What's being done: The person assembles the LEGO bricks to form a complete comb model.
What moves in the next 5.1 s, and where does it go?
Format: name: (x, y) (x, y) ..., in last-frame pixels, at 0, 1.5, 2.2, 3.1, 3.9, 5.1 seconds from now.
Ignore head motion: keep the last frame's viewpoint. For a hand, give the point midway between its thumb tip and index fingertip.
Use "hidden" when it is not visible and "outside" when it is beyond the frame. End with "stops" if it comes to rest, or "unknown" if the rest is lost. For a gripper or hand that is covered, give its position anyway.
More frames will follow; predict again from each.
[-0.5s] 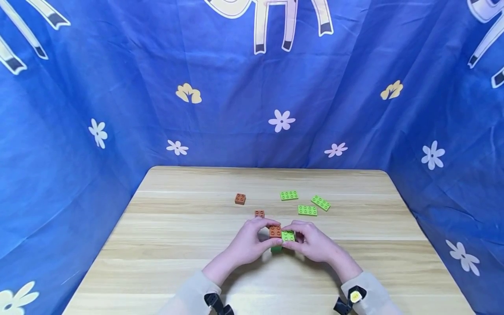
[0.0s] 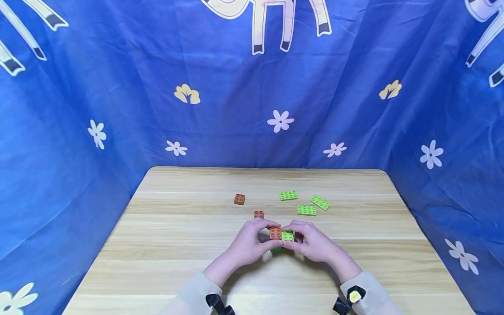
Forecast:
right hand: (267, 240) (266, 240) (266, 240) (266, 239) (270, 240) (286, 220)

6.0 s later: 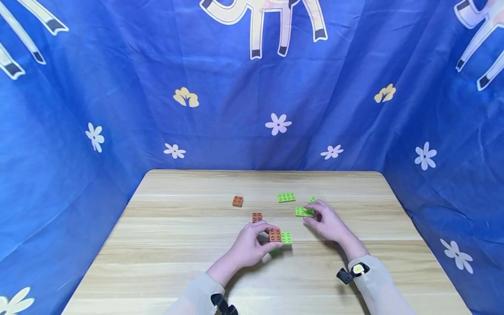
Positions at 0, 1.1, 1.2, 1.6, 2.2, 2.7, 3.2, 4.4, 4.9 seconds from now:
lime green LEGO plate: (304, 211) (304, 212) (305, 212) (306, 210) (306, 207) (302, 206) (297, 209) (287, 220) (283, 228)
right hand: (291, 214) (291, 213) (291, 214) (293, 210) (292, 206) (289, 206) (283, 209) (271, 221) (267, 229)

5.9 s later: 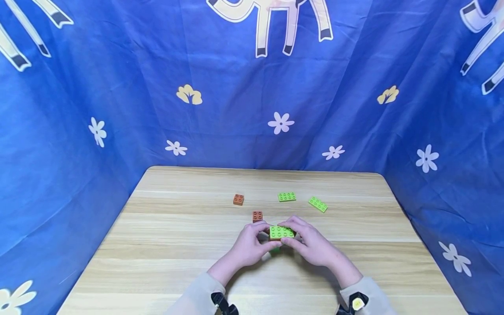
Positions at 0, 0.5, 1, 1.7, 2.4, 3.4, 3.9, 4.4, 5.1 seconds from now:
left hand: (267, 240) (267, 240) (266, 233) (266, 235) (266, 235) (265, 235) (256, 225) (250, 213) (248, 215)

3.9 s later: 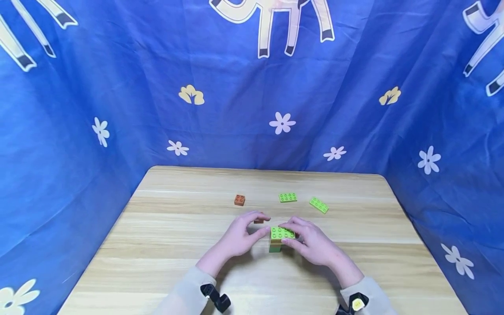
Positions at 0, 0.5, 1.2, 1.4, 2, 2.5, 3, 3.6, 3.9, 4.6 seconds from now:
brown square LEGO brick: (258, 220) (258, 220) (258, 217) (258, 217) (257, 214) (266, 216) (272, 223) (276, 229) stops
left hand: (257, 225) (250, 213) (248, 215) (249, 217) (247, 214) (258, 216) (264, 223) (268, 231) stops

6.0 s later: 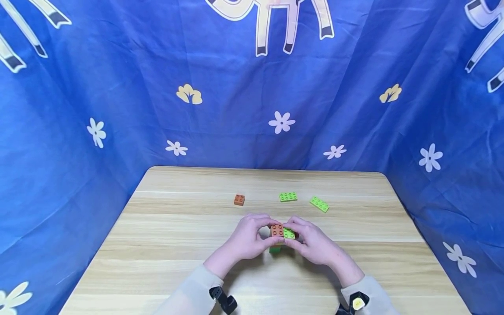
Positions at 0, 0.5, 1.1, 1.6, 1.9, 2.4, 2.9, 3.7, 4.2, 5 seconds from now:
left hand: (270, 234) (270, 235) (270, 234) (270, 233) (269, 234) (265, 230) (258, 224) (247, 213) (246, 214) (257, 225)

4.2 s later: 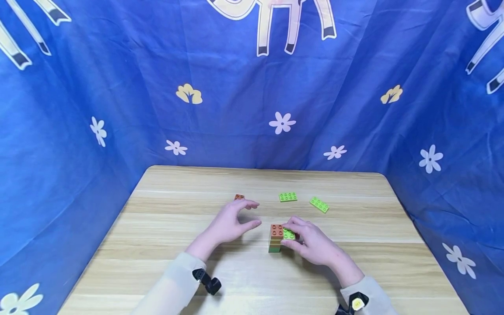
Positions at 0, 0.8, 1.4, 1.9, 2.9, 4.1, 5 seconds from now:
lime green LEGO plate: (320, 205) (320, 205) (320, 205) (320, 205) (320, 205) (321, 202) (304, 206)
left hand: (246, 214) (258, 225) (266, 233) stops
right hand: (267, 236) (266, 237) (266, 237) (266, 237) (299, 204) (310, 202) (291, 206)

